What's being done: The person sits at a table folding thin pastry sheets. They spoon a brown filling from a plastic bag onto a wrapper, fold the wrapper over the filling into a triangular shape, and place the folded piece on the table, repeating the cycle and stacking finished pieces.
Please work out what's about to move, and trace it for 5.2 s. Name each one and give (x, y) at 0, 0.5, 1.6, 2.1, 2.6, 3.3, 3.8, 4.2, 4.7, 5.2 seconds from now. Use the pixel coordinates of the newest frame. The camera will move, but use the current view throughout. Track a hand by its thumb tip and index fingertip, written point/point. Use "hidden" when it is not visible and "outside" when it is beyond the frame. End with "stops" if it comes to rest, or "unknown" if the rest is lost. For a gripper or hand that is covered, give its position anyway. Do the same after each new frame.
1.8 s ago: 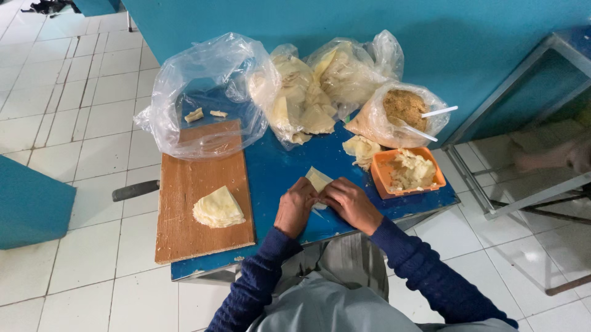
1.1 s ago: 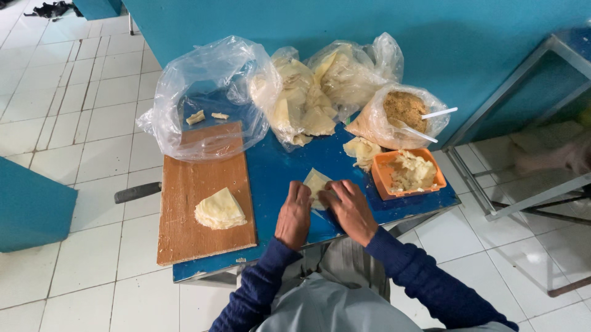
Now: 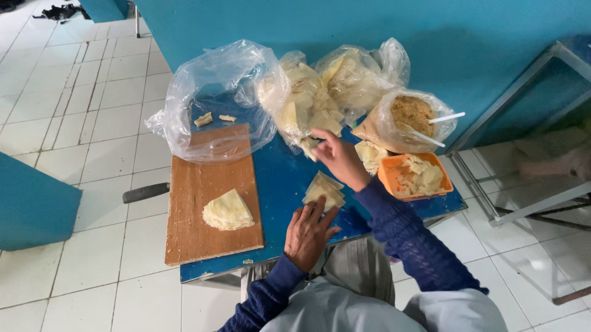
white plastic spoon: (422, 136) hidden hidden (412, 142) (415, 139) (337, 198) (336, 202) (432, 128) (418, 138) (346, 196)
thin pastry wrapper: (312, 145) (236, 99) stops
left hand: (339, 231)/(337, 206) (340, 231)/(335, 205) (335, 229)/(334, 206) (334, 229)/(334, 206) (324, 220)/(323, 203) (308, 203)/(302, 202) (309, 204)/(307, 200) (308, 203)/(308, 195) (310, 198)/(310, 197) (309, 202)/(309, 188)
right hand: (312, 151)/(312, 129) (418, 118)/(413, 108) (411, 166)/(403, 150) (424, 153)/(422, 146) (428, 152)/(428, 144) (356, 207)/(348, 199) (359, 214)/(350, 202) (450, 142)/(446, 133) (436, 147)/(433, 140) (363, 201)/(358, 194)

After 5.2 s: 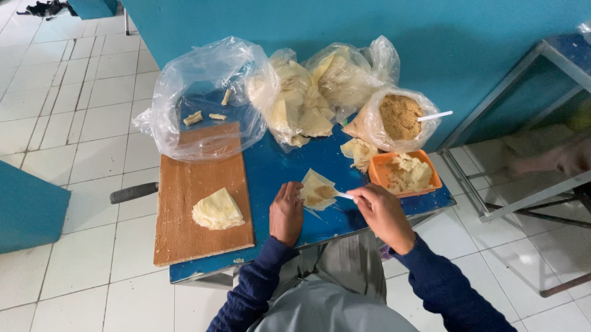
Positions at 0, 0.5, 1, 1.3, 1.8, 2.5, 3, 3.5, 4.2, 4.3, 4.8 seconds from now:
white plastic spoon: (338, 194) (342, 192) (398, 123) (402, 128) stops
left hand: (302, 200)/(301, 186) (301, 195)/(302, 184) (311, 202)/(307, 187) (312, 210)/(310, 190) (310, 206)/(309, 191) (315, 211)/(311, 196) (309, 194)/(309, 193) (316, 197)/(312, 195) (308, 189)/(308, 189) (306, 188)/(307, 188) (315, 215)/(317, 197)
right hand: (355, 199)/(350, 192) (364, 203)/(357, 192) (387, 145)/(383, 131) (337, 204)/(339, 196) (330, 201)/(326, 194) (328, 202)/(326, 197) (323, 192)/(325, 189) (319, 198)/(319, 192) (327, 195)/(318, 187) (327, 198)/(318, 189) (330, 185)/(312, 166)

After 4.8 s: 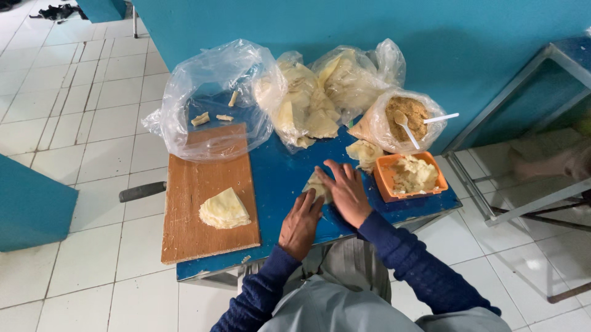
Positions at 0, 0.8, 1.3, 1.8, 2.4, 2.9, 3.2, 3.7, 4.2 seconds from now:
white plastic spoon: (407, 130) (407, 130) (406, 131) (399, 141) (375, 166) (336, 198) (334, 194) (345, 187) (405, 131)
thin pastry wrapper: (320, 189) (230, 114) stops
left hand: (320, 216)/(322, 198) (324, 217)/(326, 200) (312, 201)/(307, 190) (312, 203)/(303, 197) (309, 202)/(300, 195) (308, 198)/(302, 192) (306, 200)/(300, 192) (305, 199)/(301, 196) (306, 199)/(305, 190)
right hand: (335, 187)/(317, 167) (324, 115)/(319, 95) (412, 143)/(417, 135) (407, 153)/(406, 144) (390, 180)/(382, 167) (357, 207)/(350, 200) (358, 206)/(347, 193) (367, 197)/(359, 189) (403, 142)/(403, 129)

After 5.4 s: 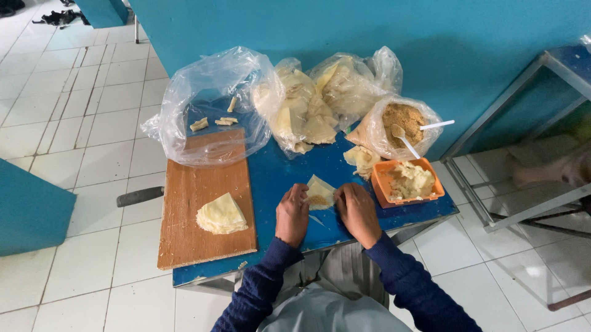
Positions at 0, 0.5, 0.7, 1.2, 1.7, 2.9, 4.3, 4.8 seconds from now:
left hand: (306, 203)/(306, 189) (314, 204)/(309, 191) (320, 213)/(313, 195) (312, 189)/(312, 190) (314, 197)/(314, 191) stops
right hand: (337, 195)/(341, 195) (333, 203)/(330, 195) (330, 202)/(329, 199) (325, 191)/(324, 188) (321, 198)/(320, 193) (320, 192)/(321, 190) stops

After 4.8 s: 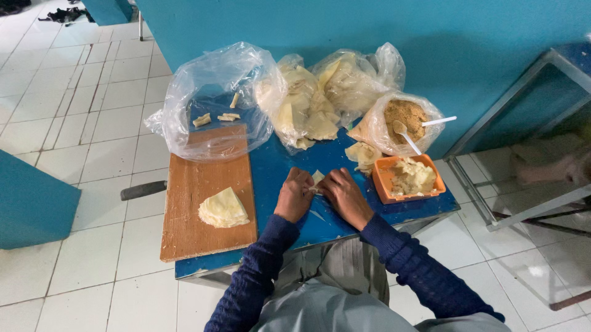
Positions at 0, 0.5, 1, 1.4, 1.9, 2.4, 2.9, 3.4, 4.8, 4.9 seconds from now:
thin pastry wrapper: (316, 186) (316, 186) (317, 185) (318, 183) (315, 175) (322, 165) (315, 188) (304, 171) (226, 130) (226, 130)
thin pastry wrapper: hidden hidden hidden hidden (319, 184) (319, 184) (319, 184) (319, 184) (332, 179) (327, 187)
left hand: (312, 192)/(310, 183) (312, 194)/(313, 185) (310, 193)/(307, 178) (308, 205)/(317, 190) (307, 210)/(318, 193) (313, 202)/(317, 186) (313, 187)/(313, 184) (292, 170)/(294, 171) (327, 179)/(322, 172) (320, 187)/(316, 177)
right hand: (319, 188)/(319, 185) (322, 188)/(319, 184) (330, 195)/(321, 184) (328, 189)/(317, 174) (325, 177)/(306, 155) (323, 164)/(323, 139) (326, 186)/(326, 161) (336, 188)/(331, 176) (418, 154)/(417, 149) (421, 155)/(419, 149)

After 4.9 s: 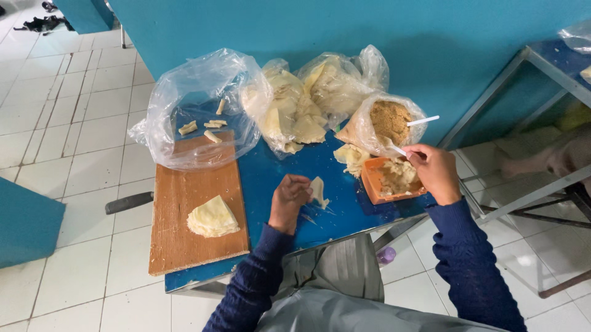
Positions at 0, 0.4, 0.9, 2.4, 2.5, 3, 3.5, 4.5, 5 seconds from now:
white plastic spoon: (396, 148) (401, 139) (370, 164) (396, 144) (405, 130) (395, 138) stops
thin pastry wrapper: (318, 190) (302, 207) (323, 199) (312, 216) (312, 216) (312, 216) (309, 213) stops
left hand: (311, 190)/(306, 180) (287, 208)/(281, 192) (322, 193)/(309, 170) (303, 222)/(302, 203) (306, 226)/(301, 205) (302, 227)/(302, 211) (301, 227)/(305, 218) (307, 220)/(305, 218) (303, 213)/(301, 212)
right hand: (408, 154)/(406, 148) (416, 150)/(415, 143) (384, 172)/(377, 164) (415, 158)/(414, 150) (416, 137)/(417, 131) (331, 229)/(334, 224) (314, 230)/(317, 218) (309, 223)/(311, 216) (311, 216)/(311, 210)

